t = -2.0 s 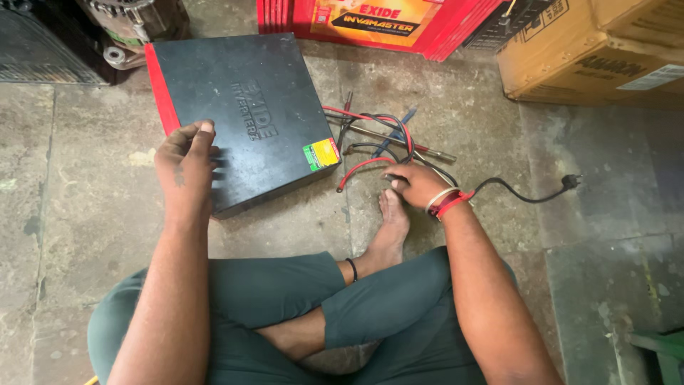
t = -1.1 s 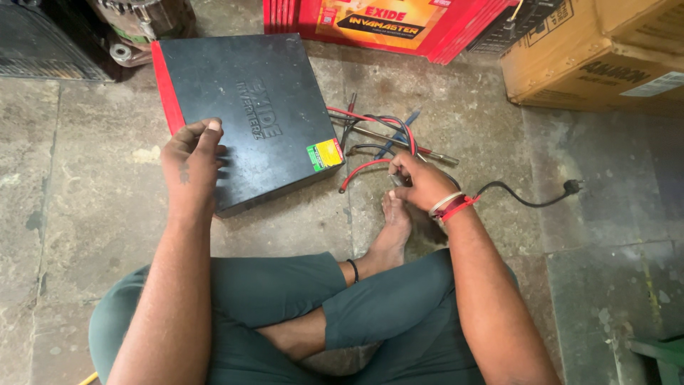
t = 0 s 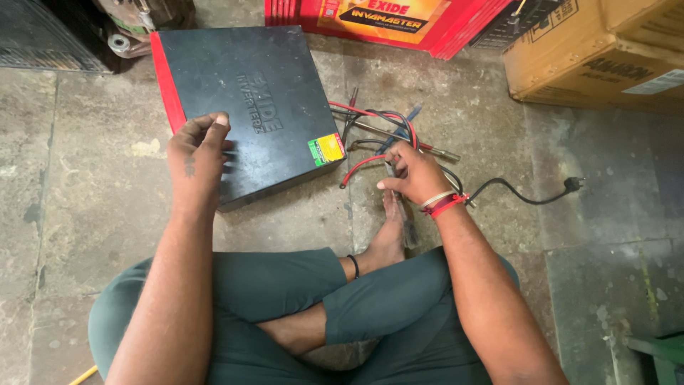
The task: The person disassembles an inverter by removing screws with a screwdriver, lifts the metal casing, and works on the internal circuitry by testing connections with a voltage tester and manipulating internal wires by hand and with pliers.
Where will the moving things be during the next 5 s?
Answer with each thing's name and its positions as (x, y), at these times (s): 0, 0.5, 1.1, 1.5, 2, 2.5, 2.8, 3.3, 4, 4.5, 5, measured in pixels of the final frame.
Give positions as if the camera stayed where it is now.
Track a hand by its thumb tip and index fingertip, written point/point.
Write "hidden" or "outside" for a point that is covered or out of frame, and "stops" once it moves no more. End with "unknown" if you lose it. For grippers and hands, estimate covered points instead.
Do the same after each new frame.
black and red Exide inverter: (248, 113) (248, 113) (248, 113) (248, 113) (248, 113) (248, 113) (256, 112) (252, 115) (239, 127) stops
black paint brush: (403, 209) (403, 209) (402, 210) (413, 212) (423, 209) (420, 218) (416, 224) stops
long yellow screwdriver with green handle: (83, 375) (83, 375) (83, 375) (83, 375) (83, 375) (83, 375) (83, 375) (83, 375) (83, 375) (49, 318) (332, 371)
left hand: (222, 119)/(223, 120) (226, 118)/(226, 119) (224, 121)/(226, 120) (223, 119)/(225, 121) (215, 123)/(222, 130) (260, 208)/(212, 130) (252, 210)/(217, 125) (239, 209)/(185, 122) outside (59, 326)/(51, 313) (319, 352)/(351, 344)
right hand: (380, 187)/(394, 158) (379, 187)/(396, 166) (377, 187)/(395, 168) (381, 188)/(391, 170) (408, 193)/(411, 181) (411, 195)/(406, 193) (392, 188)/(396, 176) (385, 191)/(389, 177) (351, 244)/(346, 219) (366, 274)/(365, 255) outside/(332, 335)

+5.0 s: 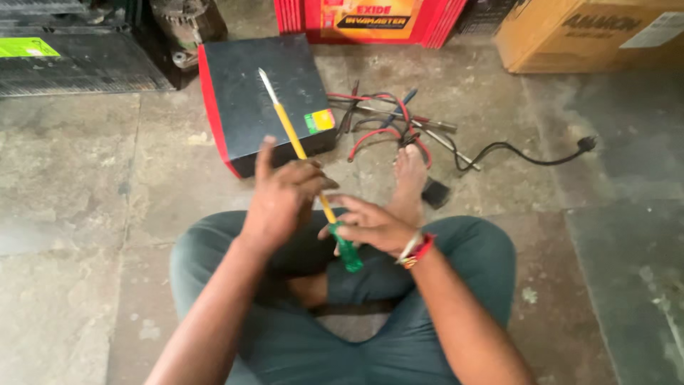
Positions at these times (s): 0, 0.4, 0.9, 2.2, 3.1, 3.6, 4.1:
long yellow screwdriver with green handle: (308, 169) (405, 176) (434, 131) (360, 167) stops
left hand: (312, 191)/(331, 181) (370, 221)/(349, 227) (373, 239)/(353, 238) (328, 137)/(329, 132) (341, 139)/(336, 137) (342, 139)/(335, 138) (354, 149)/(347, 160)
right hand: (345, 232)/(329, 204) (392, 185)/(380, 186) (424, 153)/(404, 150) (370, 190)/(374, 190) (365, 189)/(368, 196) (367, 201)/(370, 207) (373, 206)/(383, 199)

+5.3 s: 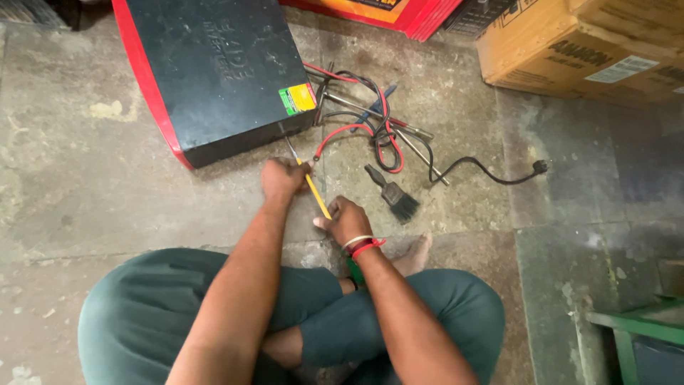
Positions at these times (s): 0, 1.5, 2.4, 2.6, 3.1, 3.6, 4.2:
black and red Exide inverter: (214, 66) (214, 66) (217, 82) (222, 79) stops
long yellow screwdriver with green handle: (323, 207) (279, 227) (305, 212) (304, 214) stops
left hand: (307, 166)/(302, 171) (188, 179)/(183, 190) (257, 187)/(259, 192) (259, 182)/(261, 187) (274, 179)/(272, 193) stops
right hand: (320, 221)/(333, 215) (283, 235)/(287, 230) (317, 221)/(315, 223) (314, 224)/(311, 228) (313, 226)/(309, 231) stops

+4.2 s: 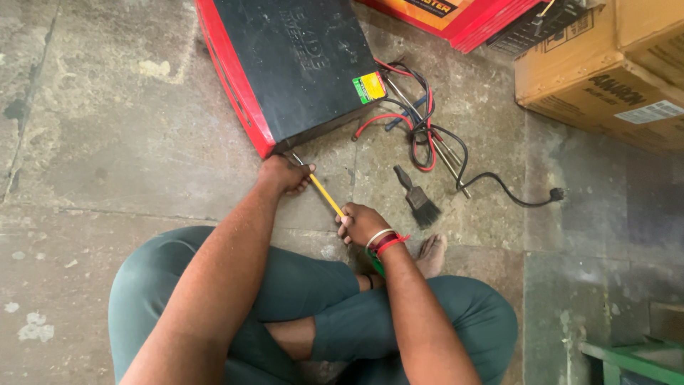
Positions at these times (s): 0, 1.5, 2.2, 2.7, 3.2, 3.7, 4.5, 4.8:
left hand: (314, 166)/(304, 181) (321, 166)/(298, 164) (320, 168)/(301, 161) (316, 162)/(301, 161) (320, 163)/(307, 179) (320, 161)/(307, 177) (314, 161)/(296, 173) (309, 155)/(308, 168)
right hand: (344, 217)/(339, 223) (353, 250)/(350, 246) (360, 255)/(362, 246) (357, 254)/(362, 249) (360, 250)/(369, 235) (343, 228)/(354, 224) (335, 224)/(346, 220) (342, 210)/(334, 214)

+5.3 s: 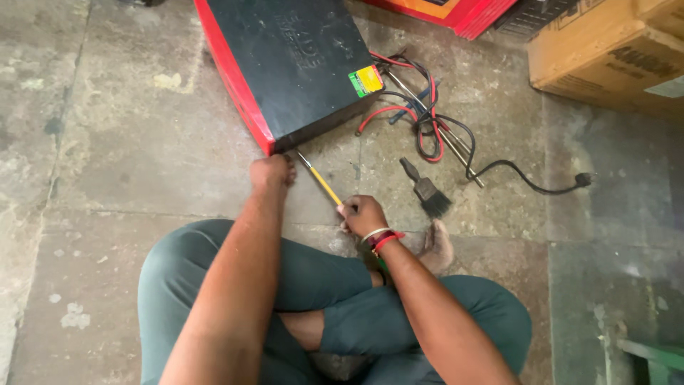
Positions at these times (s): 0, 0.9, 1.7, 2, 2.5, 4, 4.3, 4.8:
black and red Exide inverter: (287, 60) (287, 60) (287, 60) (287, 60) (287, 60) (265, 85) (286, 63) (277, 72)
long yellow screwdriver with green handle: (339, 203) (334, 221) (340, 236) (344, 238) (331, 240) (316, 214) (313, 220) (330, 230)
left hand: (285, 159)/(288, 161) (266, 150)/(277, 161) (134, 151)/(134, 154) outside/(276, 5) outside (218, 103)/(192, 101) (335, 61)/(327, 34) (351, 154)/(345, 143)
right hand: (338, 207)/(342, 212) (340, 230)/(343, 225) (341, 247)/(345, 233) (337, 242)/(340, 234) (337, 237)/(334, 237) (309, 219)/(307, 221) (313, 225)/(313, 227) (336, 235)/(330, 233)

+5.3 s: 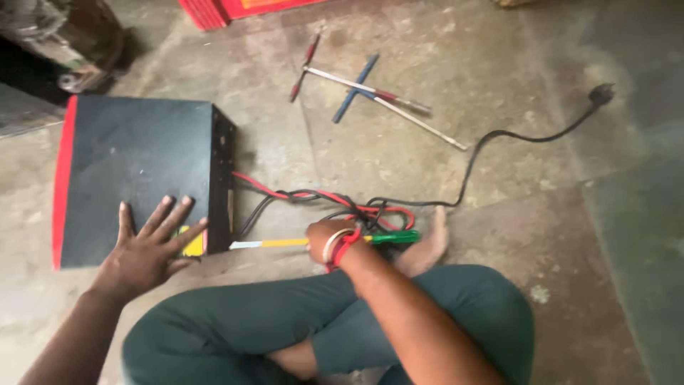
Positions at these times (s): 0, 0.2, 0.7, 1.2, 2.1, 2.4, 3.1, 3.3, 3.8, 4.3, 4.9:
black and red Exide inverter: (144, 180) (131, 159) (125, 179) (132, 186) (148, 158) stops
long yellow screwdriver with green handle: (321, 242) (328, 236) (338, 235) (305, 256) (272, 266) (270, 266) (273, 272) (276, 273) (279, 267) (286, 267) (288, 264)
left hand: (190, 264)/(203, 215) (161, 259)/(145, 202) (205, 276)/(121, 224) (187, 291)/(126, 238) (213, 254)/(203, 244) (210, 252)/(203, 242) (207, 269)/(217, 253) (231, 258)/(237, 253) (232, 248)/(238, 253) (233, 249)/(239, 252) (226, 244)/(236, 247)
right hand: (313, 247)/(316, 242) (320, 240)/(321, 237) (333, 237)/(331, 232) (291, 261)/(292, 255) (272, 269)/(264, 265) (277, 269)/(264, 265) (269, 274)/(263, 279) (272, 275)/(266, 276) (274, 273)/(285, 286) (281, 281)/(294, 277) (306, 286)/(312, 275)

